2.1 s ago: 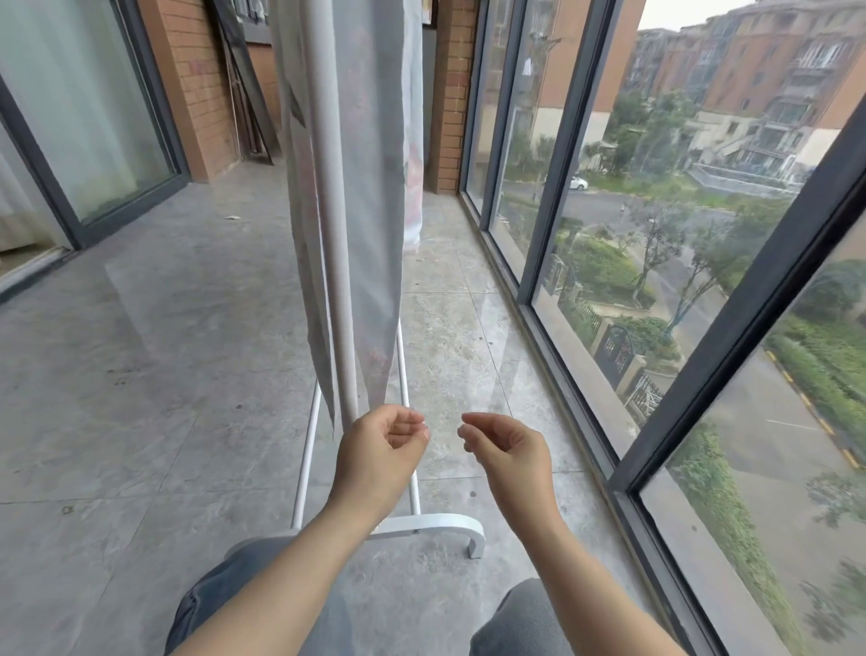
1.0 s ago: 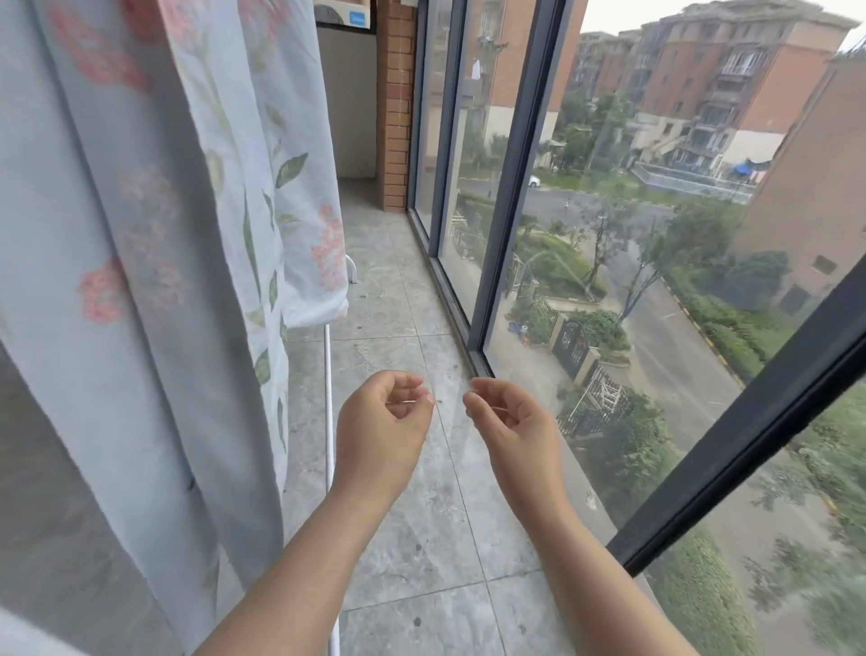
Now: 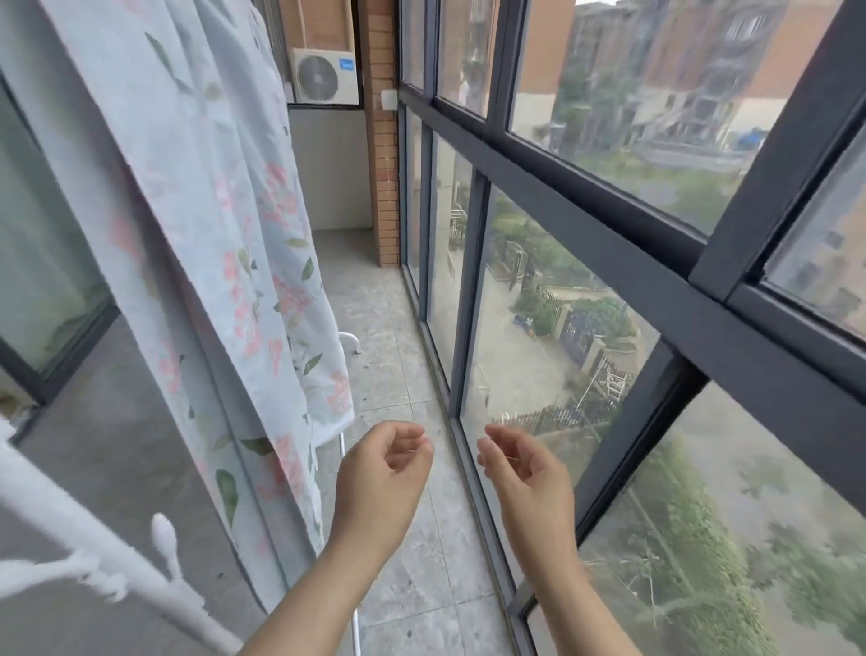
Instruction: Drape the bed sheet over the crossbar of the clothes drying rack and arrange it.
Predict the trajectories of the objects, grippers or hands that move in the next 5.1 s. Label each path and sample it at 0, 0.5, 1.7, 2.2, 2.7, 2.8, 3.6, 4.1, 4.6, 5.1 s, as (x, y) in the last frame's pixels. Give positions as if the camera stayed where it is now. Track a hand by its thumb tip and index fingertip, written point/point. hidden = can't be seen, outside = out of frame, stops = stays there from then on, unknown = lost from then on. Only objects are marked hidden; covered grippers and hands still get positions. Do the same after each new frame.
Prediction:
floral bed sheet: (223, 257) (223, 257) (223, 257) (223, 257) (107, 173) (95, 171) (56, 207) (97, 190) (114, 186) (32, 184)
left hand: (430, 440)/(429, 431) (360, 286)/(359, 258) outside outside outside outside outside outside outside outside
right hand: (484, 440)/(484, 429) (456, 297)/(451, 273) outside outside outside outside outside outside outside outside

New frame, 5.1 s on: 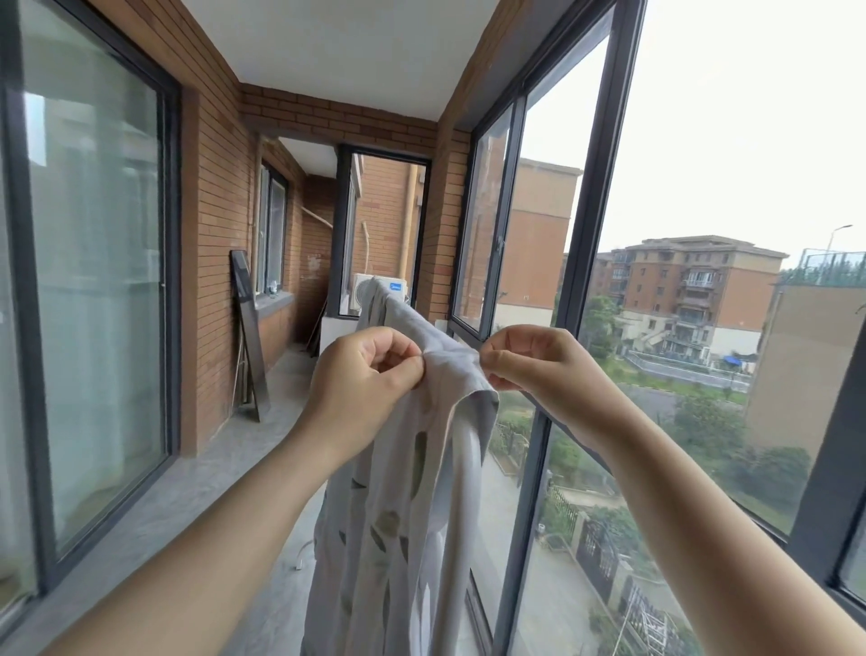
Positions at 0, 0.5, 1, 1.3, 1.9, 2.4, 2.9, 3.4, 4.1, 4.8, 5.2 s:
floral bed sheet: (392, 487) (395, 512) (395, 530) (395, 565) (412, 602) (429, 623) (429, 632) (438, 617) (433, 608) (432, 612) (435, 617)
left hand: (419, 363)/(422, 369) (415, 394)/(425, 401) (414, 415)/(422, 422) (422, 440)/(427, 451) (451, 486)/(458, 492) (440, 528)/(452, 547) (431, 590)/(437, 619) (416, 649)/outside outside outside outside
right hand: (481, 361)/(477, 373) (475, 390)/(476, 402) (499, 412)/(498, 427) (514, 441)/(507, 453) (551, 472)/(554, 492) (541, 532)/(542, 549) (531, 591)/(528, 606) (520, 650)/outside outside outside outside

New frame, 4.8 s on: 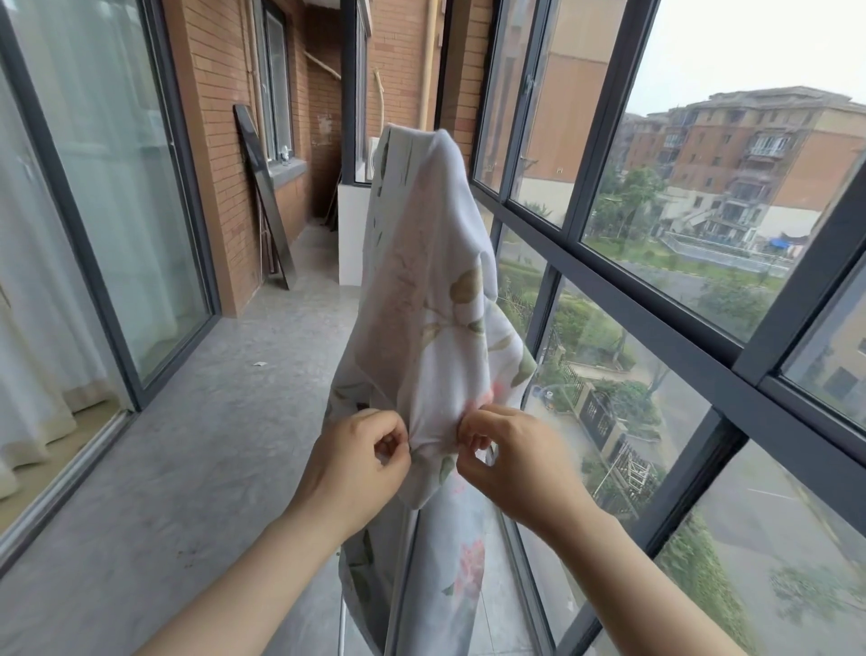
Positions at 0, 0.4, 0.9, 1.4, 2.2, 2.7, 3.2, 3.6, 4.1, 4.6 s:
floral bed sheet: (430, 372) (433, 377) (432, 385) (426, 395) (425, 390) (425, 383) (430, 393) (516, 353) stops
left hand: (401, 448)/(399, 455) (401, 468)/(398, 477) (405, 504)/(409, 507) (392, 548)/(396, 543) (351, 539)/(358, 541) (358, 525)/(365, 531) (349, 523)/(358, 527) (262, 520)/(270, 519) (203, 394)/(210, 395) (263, 334)/(270, 336)
right hand: (467, 450)/(467, 450) (461, 471)/(463, 472) (422, 475)/(440, 492) (451, 511)/(481, 538) (431, 521)/(446, 538) (426, 526)/(440, 540) (411, 554)/(435, 582) (330, 549)/(356, 588) (256, 396)/(246, 421) (307, 332)/(299, 346)

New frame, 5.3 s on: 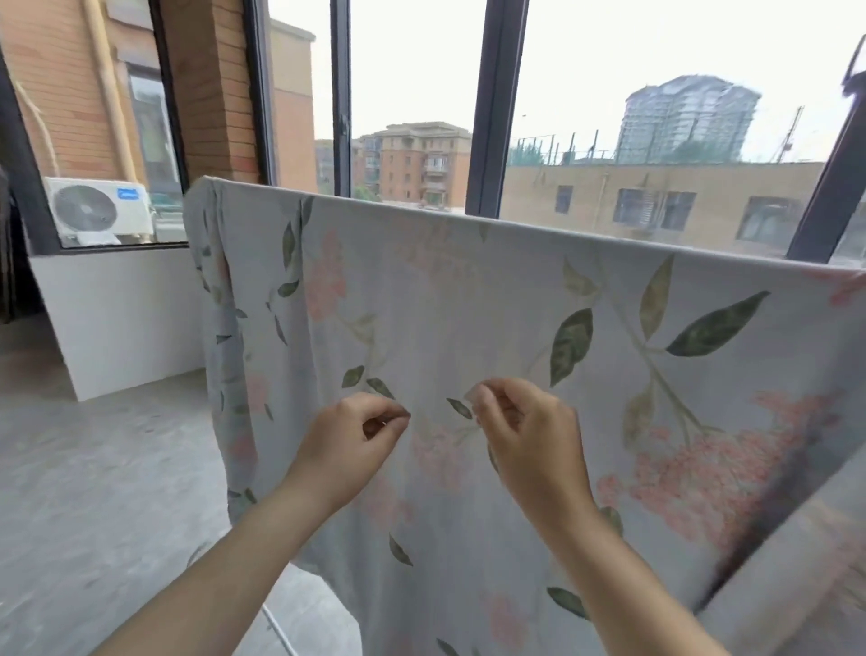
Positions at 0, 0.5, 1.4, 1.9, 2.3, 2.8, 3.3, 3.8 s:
floral bed sheet: (467, 426) (467, 426) (367, 298) (348, 287) (307, 271) (291, 267) stops
left hand: (401, 419)/(409, 417) (431, 303)/(436, 301) (366, 210)/(385, 208) (343, 206)/(360, 200) (300, 194)/(313, 182) (284, 197)/(292, 190) (285, 193)/(287, 192) (276, 190)/(276, 192)
right hand: (482, 388)/(472, 399) (479, 226)/(483, 220) (412, 219)/(424, 209) (397, 216)/(400, 218) (348, 208)/(361, 207) (315, 199)/(324, 204) (316, 198)/(323, 203) (322, 201)/(325, 206)

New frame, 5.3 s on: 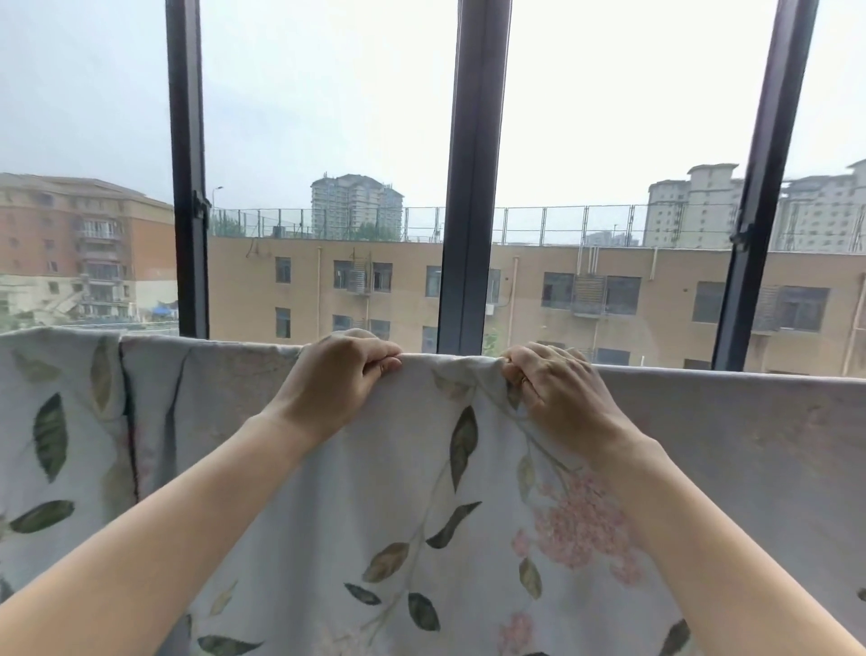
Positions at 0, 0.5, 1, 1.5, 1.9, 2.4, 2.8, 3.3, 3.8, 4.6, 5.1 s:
floral bed sheet: (467, 500) (478, 495) (479, 492) (449, 486) (405, 486) (406, 482) (410, 490) (394, 488) (362, 480) (343, 483) (315, 474)
left hand: (393, 360)/(404, 350) (423, 360)/(420, 327) (442, 365)/(420, 370) (394, 345)/(396, 333) (317, 357)/(319, 351) (293, 339)/(292, 345) (271, 337)/(267, 350) (263, 339)/(266, 351) (220, 345)/(234, 337) (180, 333)/(192, 340) (189, 326)/(185, 350)
right hand: (510, 365)/(501, 373) (495, 371)/(504, 371) (497, 348)/(499, 367) (499, 346)/(506, 368) (498, 344)/(500, 364) (491, 340)/(497, 358) (496, 343)/(503, 360) (400, 332)/(416, 362) (359, 322)/(378, 358) (362, 325)/(381, 367) (316, 317)/(325, 336)

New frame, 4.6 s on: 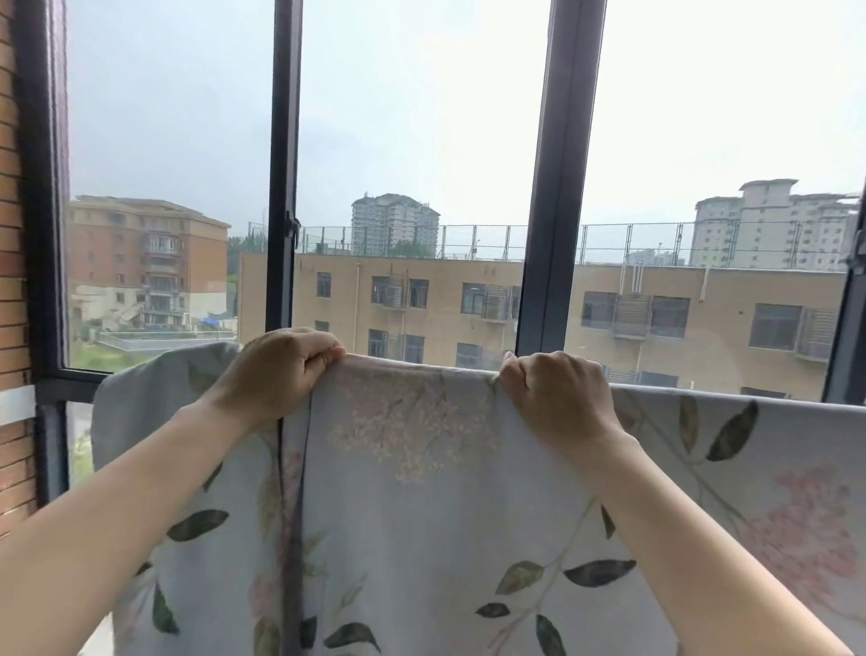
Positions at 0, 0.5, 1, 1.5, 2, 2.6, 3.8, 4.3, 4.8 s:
floral bed sheet: (501, 514) (473, 503) (428, 496) (425, 498) (411, 499) (416, 494) (398, 500) (316, 475) (311, 470)
left hand: (333, 352)/(342, 359) (340, 345)/(337, 368) (295, 352)/(306, 341) (289, 356)/(299, 350) (225, 330)/(231, 333) (286, 346)/(292, 347) (257, 338)/(261, 356) (209, 356)/(221, 347) (190, 307)/(195, 313)
right hand: (513, 349)/(529, 392) (470, 340)/(473, 359) (385, 358)/(396, 383) (387, 356)/(399, 380) (381, 358)/(396, 380) (384, 357)/(399, 382) (344, 353)/(349, 371) (295, 345)/(324, 375) (293, 341)/(317, 369)

